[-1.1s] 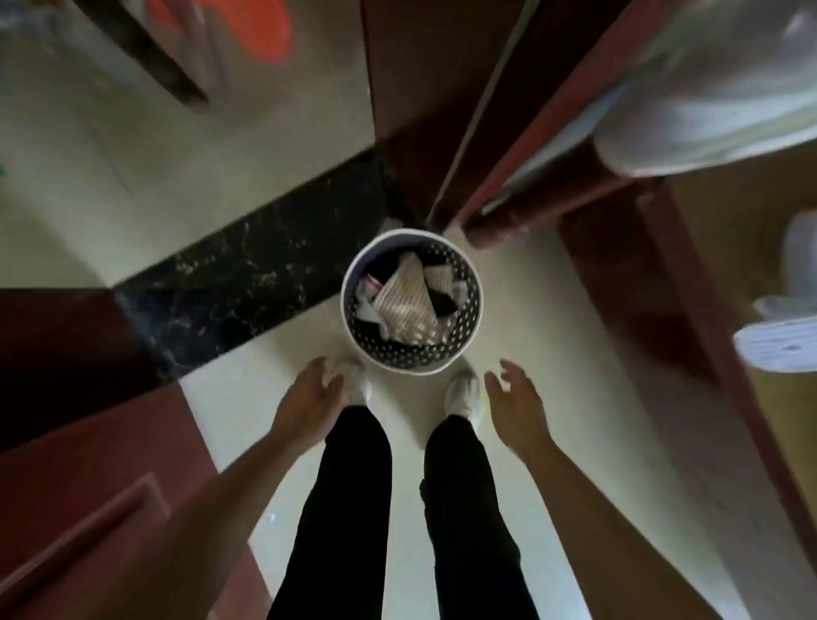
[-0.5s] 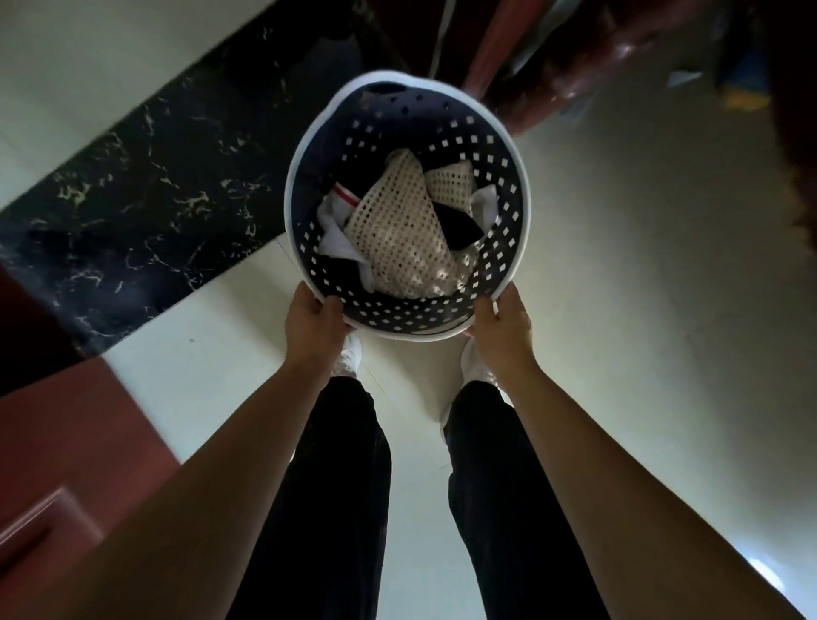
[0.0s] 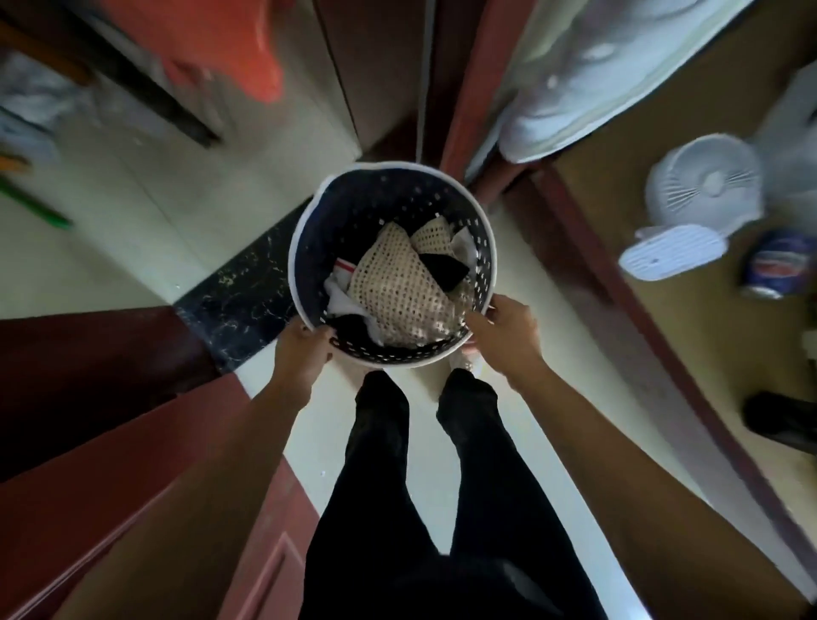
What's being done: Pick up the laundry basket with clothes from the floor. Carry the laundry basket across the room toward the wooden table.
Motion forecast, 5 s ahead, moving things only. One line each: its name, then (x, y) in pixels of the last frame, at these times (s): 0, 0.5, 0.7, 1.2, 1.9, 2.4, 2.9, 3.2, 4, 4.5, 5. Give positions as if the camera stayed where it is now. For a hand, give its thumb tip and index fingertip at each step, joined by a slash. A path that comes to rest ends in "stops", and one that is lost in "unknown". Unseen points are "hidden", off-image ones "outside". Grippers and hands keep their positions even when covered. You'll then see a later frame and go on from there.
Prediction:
perforated laundry basket with clothes: (393, 266) (438, 293) (499, 316) outside outside outside outside outside outside outside outside
left hand: (330, 328)/(332, 319) (255, 268)/(263, 217) (301, 255)/(328, 214) outside outside outside outside outside outside outside outside
right hand: (469, 320)/(467, 324) (755, 369)/(679, 326) (745, 484)/(809, 378) outside outside outside outside outside outside outside outside

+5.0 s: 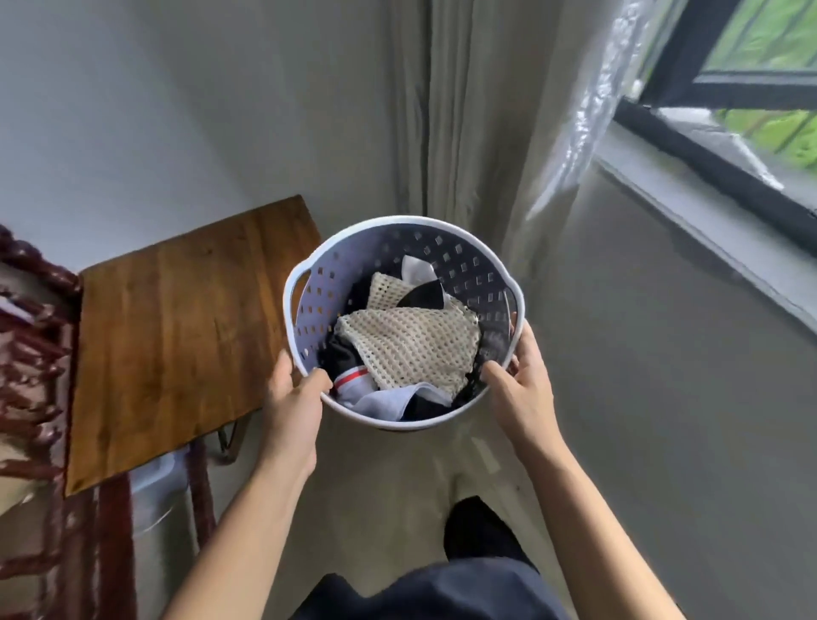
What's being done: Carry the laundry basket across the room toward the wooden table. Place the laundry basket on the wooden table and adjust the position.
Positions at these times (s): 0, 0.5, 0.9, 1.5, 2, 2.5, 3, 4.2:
perforated laundry basket with clothes: (405, 322) (224, 266) (170, 256) (178, 248) (164, 239) (110, 225) (76, 231) (64, 229)
left hand: (330, 381)/(326, 341) (186, 334)/(171, 309) (136, 314)/(131, 296) (149, 292)/(122, 288) (139, 286)/(103, 279) (86, 268)/(52, 264) (41, 272)/(10, 268) (73, 291)/(61, 290)
right hand: (486, 370)/(487, 312) (310, 268)/(289, 237) (232, 253)/(223, 230) (225, 245)/(239, 220) (210, 247)/(235, 212) (161, 230)/(181, 197) (155, 244)/(143, 232) (123, 236)/(126, 234)

